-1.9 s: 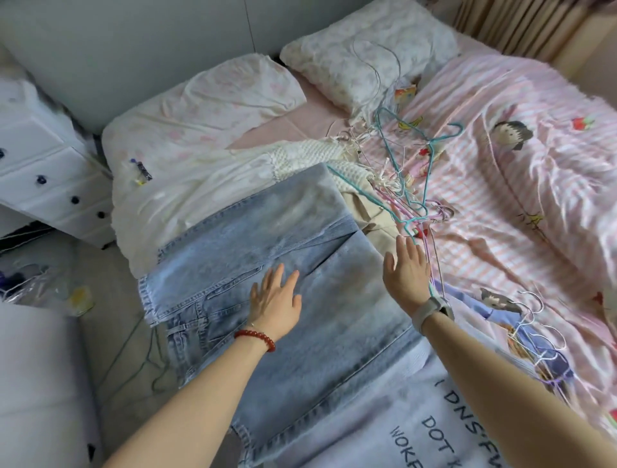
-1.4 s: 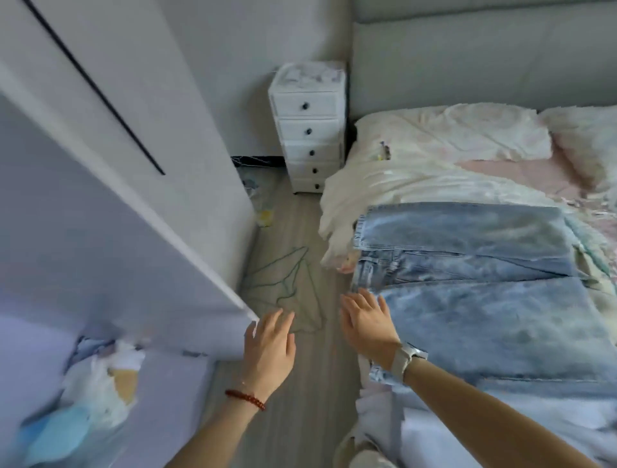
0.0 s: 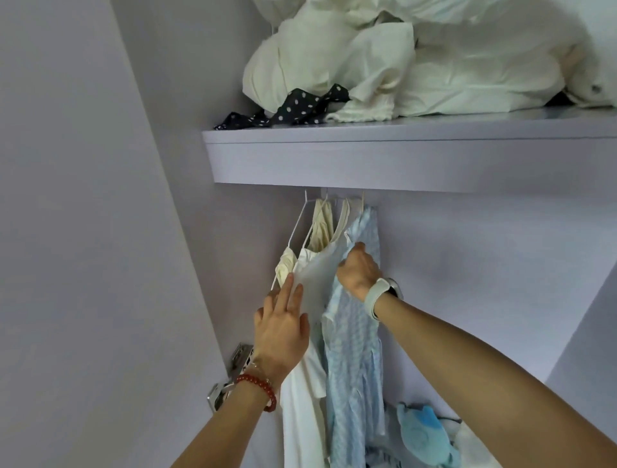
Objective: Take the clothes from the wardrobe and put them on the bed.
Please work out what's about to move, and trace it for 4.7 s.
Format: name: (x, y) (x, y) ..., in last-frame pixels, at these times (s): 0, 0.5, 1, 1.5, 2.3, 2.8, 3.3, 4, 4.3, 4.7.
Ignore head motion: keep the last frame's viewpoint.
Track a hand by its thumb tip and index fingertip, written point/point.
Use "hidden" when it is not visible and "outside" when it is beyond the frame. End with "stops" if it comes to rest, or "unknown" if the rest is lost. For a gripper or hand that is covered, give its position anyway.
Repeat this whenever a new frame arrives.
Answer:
blue gingham dress on hanger: (353, 343) (395, 399) outside hidden hidden hidden hidden hidden hidden hidden
left hand: (304, 307)/(298, 274) (350, 324)/(355, 299) outside unknown
right hand: (343, 259)/(355, 251) (454, 337)/(447, 336) outside unknown

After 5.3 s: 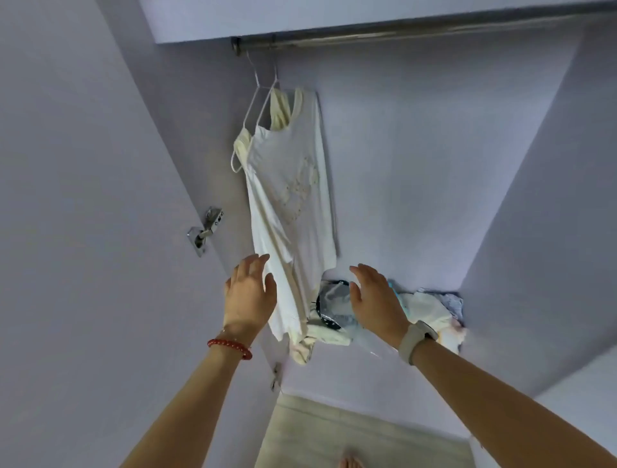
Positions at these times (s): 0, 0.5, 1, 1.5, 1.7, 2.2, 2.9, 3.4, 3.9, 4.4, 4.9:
white embellished long-sleeve shirt on hanger: (294, 198) (301, 209) (328, 204) (375, 324) (411, 411) outside hidden hidden hidden hidden hidden
left hand: (266, 274)/(265, 253) (232, 152)/(231, 126) (258, 157)/(250, 133) (346, 236)/(352, 220) (431, 307)/(433, 293) outside unknown
right hand: (351, 282)/(351, 271) (254, 115)/(259, 113) (313, 107)/(308, 107) (418, 268)/(410, 272) (473, 364)/(469, 357) outside unknown

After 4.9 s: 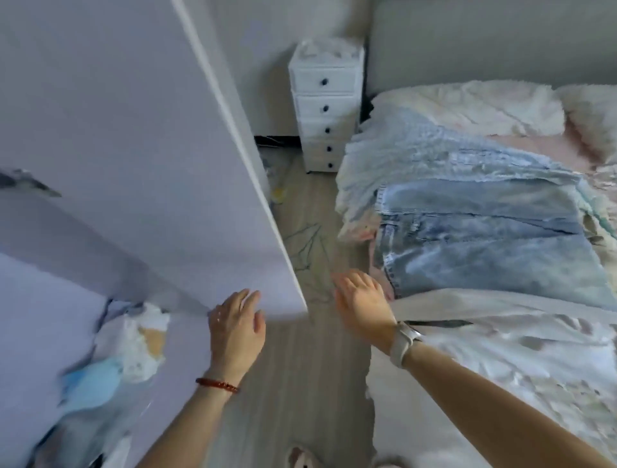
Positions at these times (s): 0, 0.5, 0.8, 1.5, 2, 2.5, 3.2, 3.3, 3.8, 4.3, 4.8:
pale yellow top with black bows on hanger: outside outside outside outside outside outside (319, 415) (363, 429) (435, 443) (359, 299) (340, 230)
left hand: (258, 312)/(259, 305) outside unknown
right hand: (336, 289)/(333, 283) outside outside unknown

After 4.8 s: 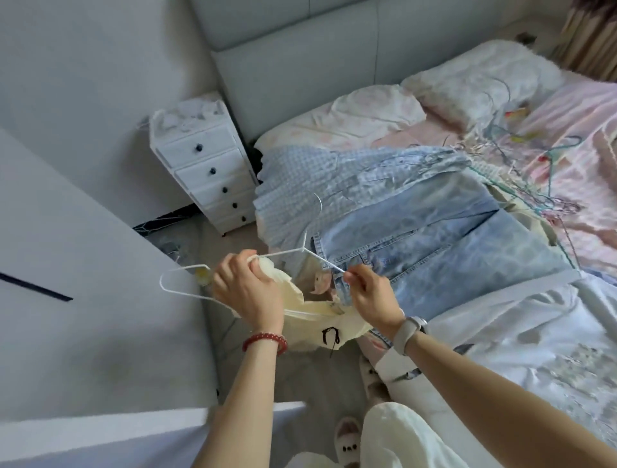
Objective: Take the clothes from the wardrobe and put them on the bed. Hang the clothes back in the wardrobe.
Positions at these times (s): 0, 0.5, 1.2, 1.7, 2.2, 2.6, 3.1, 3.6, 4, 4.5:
pale yellow top with black bows on hanger: (308, 318) (289, 259) (359, 146) (352, 183) (337, 185) stops
left hand: (253, 261)/(254, 253) (234, 122)/(222, 109) (415, 105)/(413, 85) (399, 158)/(397, 143) (400, 181)/(397, 165) (433, 310)/(430, 296) outside/(580, 459) outside outside outside
right hand: (347, 271)/(345, 278) (311, 135)/(309, 151) (460, 110)/(454, 106) (463, 130)/(471, 126) (453, 183)/(458, 172) (497, 332)/(496, 321) outside outside outside outside

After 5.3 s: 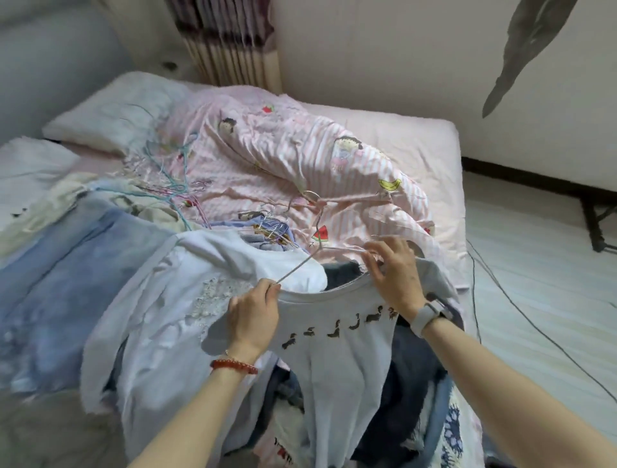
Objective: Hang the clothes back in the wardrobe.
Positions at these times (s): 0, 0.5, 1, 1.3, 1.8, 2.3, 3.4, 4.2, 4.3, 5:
grey dog-print T-shirt on hanger: (337, 357) outside outside hidden hidden hidden hidden hidden hidden hidden
black polo shirt on hanger: (405, 396) (405, 396) (405, 396) (405, 396) (405, 396) (405, 396) (405, 396) (371, 351) (371, 347) (382, 356)
left hand: (274, 280)/(275, 288) outside unknown
right hand: (364, 250)/(365, 248) outside/(11, 431) unknown

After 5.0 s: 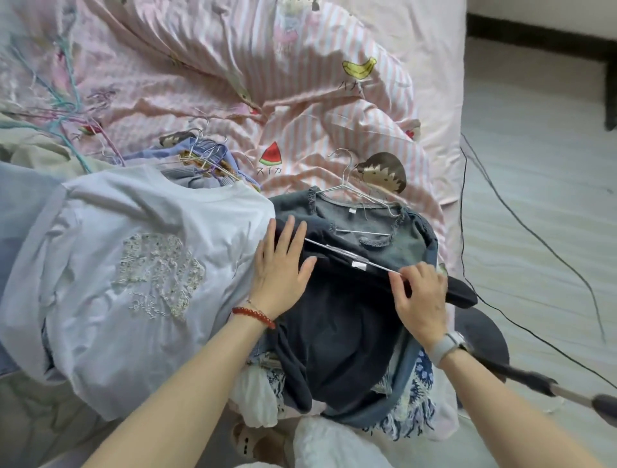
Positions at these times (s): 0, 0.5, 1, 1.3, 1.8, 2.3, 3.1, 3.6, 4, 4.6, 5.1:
black polo shirt on hanger: (342, 323) (309, 393) outside outside hidden hidden hidden hidden hidden hidden hidden
frayed denim jacket on hanger: (371, 232) (371, 232) (371, 232) (371, 232) (371, 232) (371, 232) (371, 232) (371, 232) (371, 232) (342, 287) (346, 287)
left hand: (312, 253)/(302, 220) (241, 317)/(238, 335) outside outside unknown
right hand: (394, 271)/(399, 279) (331, 238)/(343, 240) outside outside unknown

